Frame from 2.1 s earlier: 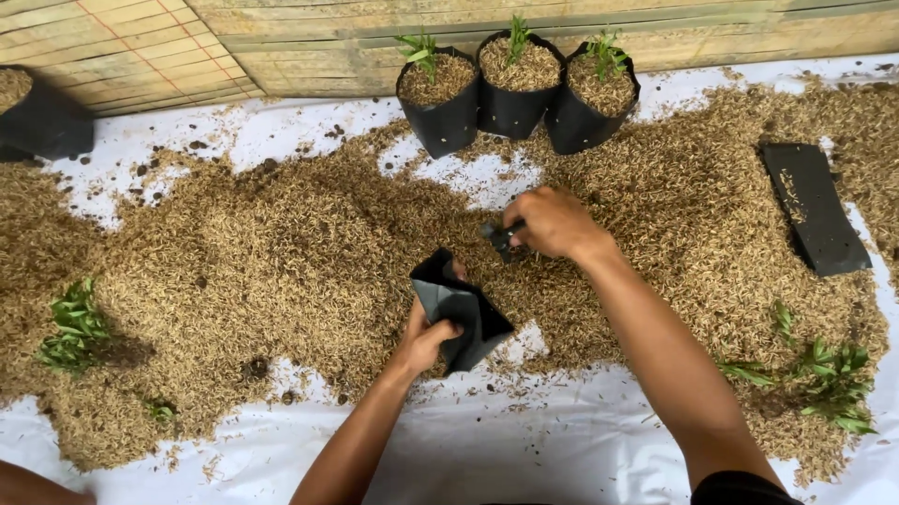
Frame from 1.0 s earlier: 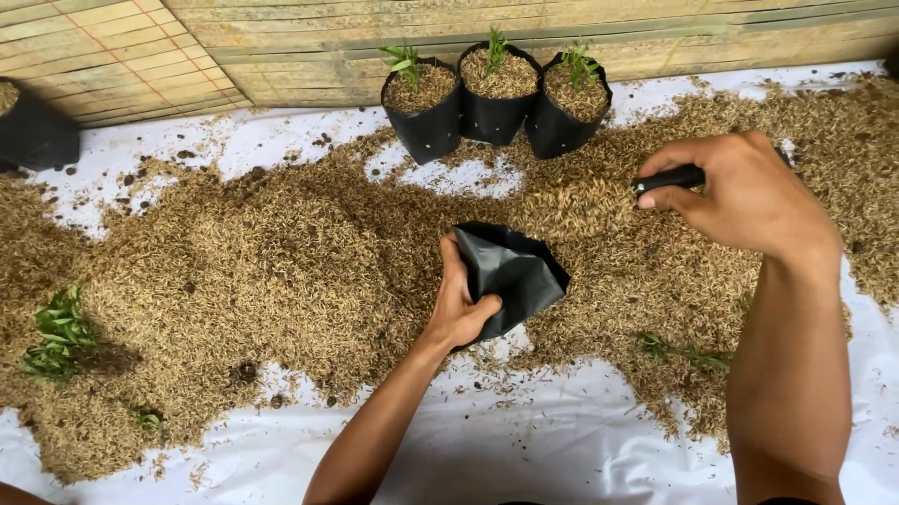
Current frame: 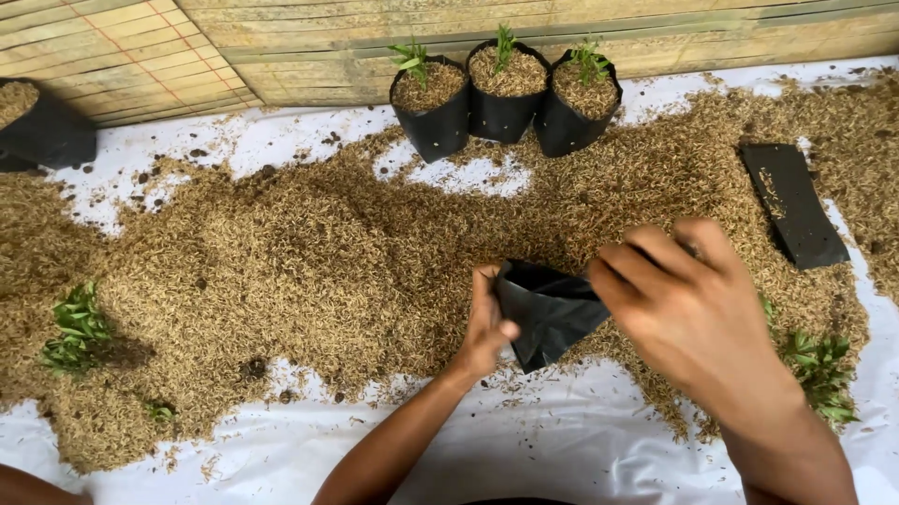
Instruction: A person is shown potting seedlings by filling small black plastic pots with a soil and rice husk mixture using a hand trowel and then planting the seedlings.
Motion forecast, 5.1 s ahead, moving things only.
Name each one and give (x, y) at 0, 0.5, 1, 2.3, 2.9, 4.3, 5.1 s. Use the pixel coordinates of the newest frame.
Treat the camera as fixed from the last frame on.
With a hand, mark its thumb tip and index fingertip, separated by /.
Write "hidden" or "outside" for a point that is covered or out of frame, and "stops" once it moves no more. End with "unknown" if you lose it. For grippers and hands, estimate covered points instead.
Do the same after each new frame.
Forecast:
open black plastic planting bag: (545, 311) (539, 329) (530, 321) stops
black hand trowel: (579, 288) (580, 317) (564, 326) (567, 291) (566, 232) (558, 213) (550, 223)
left hand: (514, 325)/(509, 271) (508, 296)/(514, 290) (494, 310)/(494, 295) (504, 378)/(508, 337) (296, 240)/(273, 209) (466, 286)/(432, 238) (500, 190)/(489, 155)
right hand: (600, 271)/(609, 276) (603, 330)/(597, 321) (591, 344)/(566, 333) (588, 298)/(582, 277) (606, 250)/(595, 230) (571, 227)/(585, 222) (562, 224)/(559, 223)

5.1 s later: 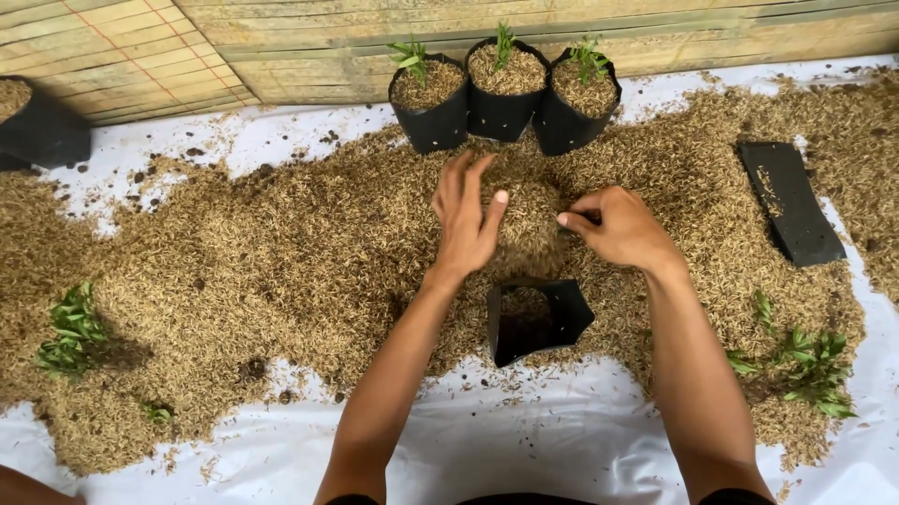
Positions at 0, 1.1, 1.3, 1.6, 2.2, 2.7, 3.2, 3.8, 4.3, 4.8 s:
black hand trowel: (553, 222) (617, 300) (587, 293) (576, 279) (562, 294) (554, 301) (541, 310) (537, 302) (556, 303) (560, 299)
left hand: (502, 189)/(491, 153) (525, 340)/(527, 356) (536, 349)/(561, 344) (530, 360)/(521, 352) (493, 278)/(501, 281) (516, 270)/(525, 280) (519, 277)/(526, 296) (522, 274)/(536, 279) (542, 356)/(532, 354) (530, 377)/(524, 353)
right hand: (566, 222)/(562, 221) (646, 313)/(647, 306) (606, 304)/(622, 299) (630, 260)/(628, 290) (585, 300)/(581, 308) (570, 314)/(570, 301) (578, 315)/(538, 311) (555, 305)/(530, 309) (579, 312)/(562, 301) (574, 321)/(569, 291)

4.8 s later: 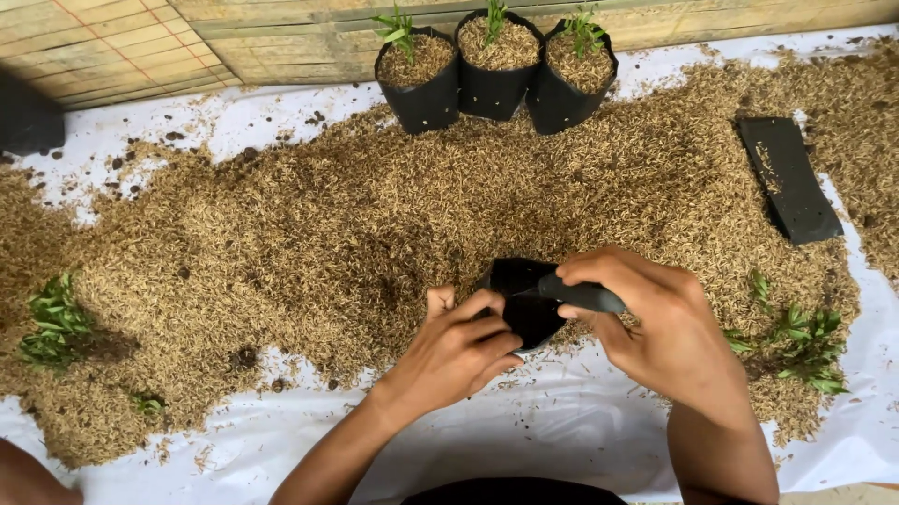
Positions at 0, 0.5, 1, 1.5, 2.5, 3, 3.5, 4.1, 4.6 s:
black hand trowel: (553, 288) (553, 295) (551, 306) (543, 307) (532, 286) (533, 297) (541, 303) (532, 316) (621, 268)
left hand: (523, 367)/(518, 342) (514, 369)/(516, 335) (514, 359)/(511, 343) (511, 368)/(507, 341) (489, 274)/(497, 270) (488, 274)/(496, 269) (482, 269)/(493, 262) (486, 272)/(496, 265) (472, 253)/(476, 272)
right hand: (567, 310)/(563, 280) (587, 307)/(563, 289) (575, 318)/(561, 297) (580, 313)/(540, 303) (561, 296)/(523, 289) (564, 306)/(525, 305) (594, 319)/(540, 301) (569, 327)/(530, 320) (653, 279)/(680, 239)

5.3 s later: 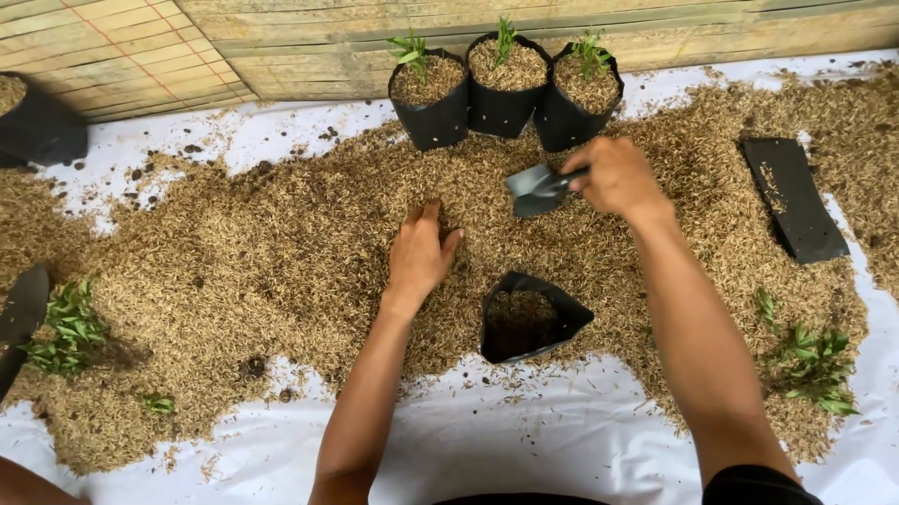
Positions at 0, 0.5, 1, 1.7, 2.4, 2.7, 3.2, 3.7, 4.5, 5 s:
black hand trowel: (552, 185) (517, 208) (571, 212) (576, 303) (572, 305) (566, 310) (557, 299) (525, 320) (561, 308) (546, 309)
left hand: (460, 234)/(439, 207) (464, 223)/(454, 186) (510, 318)/(498, 300) (531, 370)/(530, 360) (489, 290)/(500, 282) (492, 288)/(504, 289) (500, 284)/(513, 274) (505, 284)/(511, 306) (522, 277)/(539, 280) (525, 279)/(540, 280)
right hand: (582, 191)/(565, 178) (551, 212)/(537, 203) (619, 222)/(601, 211) (609, 303)/(595, 287) (600, 314)/(585, 303) (591, 321)/(580, 307) (579, 317)/(563, 305) (554, 330)/(516, 331) (573, 338)/(567, 317) (572, 330)/(548, 318)

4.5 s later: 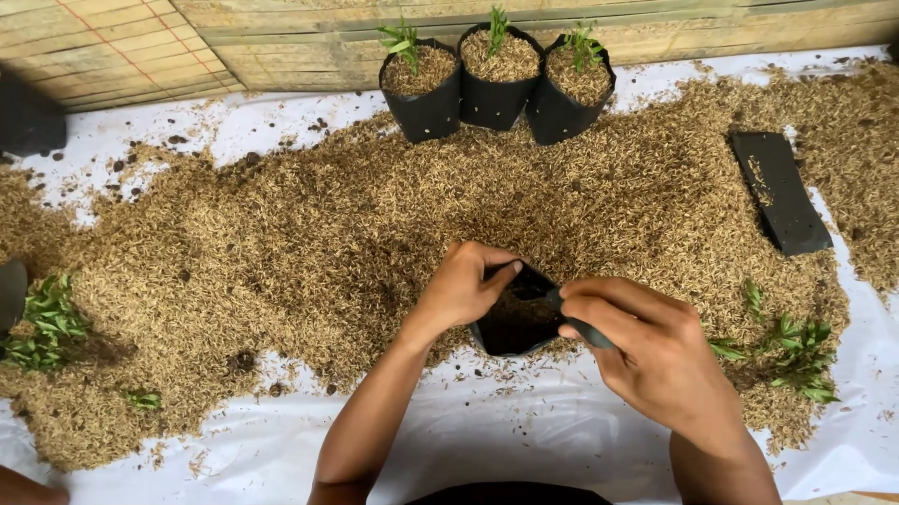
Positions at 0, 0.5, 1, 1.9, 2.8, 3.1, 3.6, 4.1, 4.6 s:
black hand trowel: (556, 300) (541, 301) (552, 309) (528, 317) (544, 319) (617, 191) (553, 167) (495, 194) (550, 203)
left hand: (516, 270)/(533, 274) (519, 272)/(534, 273) (522, 374)/(511, 347) (507, 364)/(509, 354) (505, 373)/(505, 361) (465, 263)/(459, 263) (432, 213)/(432, 199) (448, 210)/(437, 179) (457, 207)/(463, 191)
right hand: (568, 330)/(562, 310) (567, 323)/(543, 311) (587, 326)/(553, 313) (560, 329)/(530, 308) (561, 330)/(546, 320) (634, 190)/(665, 163) (583, 173)/(573, 160) (521, 201)/(510, 187) (598, 212)/(577, 199)

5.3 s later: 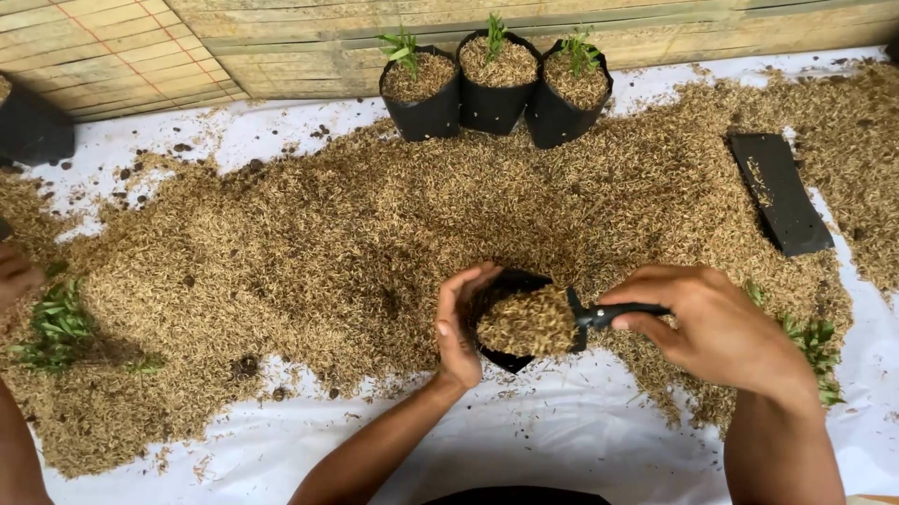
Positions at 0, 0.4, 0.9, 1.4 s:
black hand trowel: (573, 320) (578, 304) (559, 291) (548, 296)
left hand: (442, 326)/(479, 273) (457, 321)/(493, 273) (497, 292)/(510, 262) (499, 275)/(506, 270)
right hand: (615, 326)/(594, 307) (621, 314)/(605, 300) (602, 303)/(578, 299) (580, 322)/(559, 313)

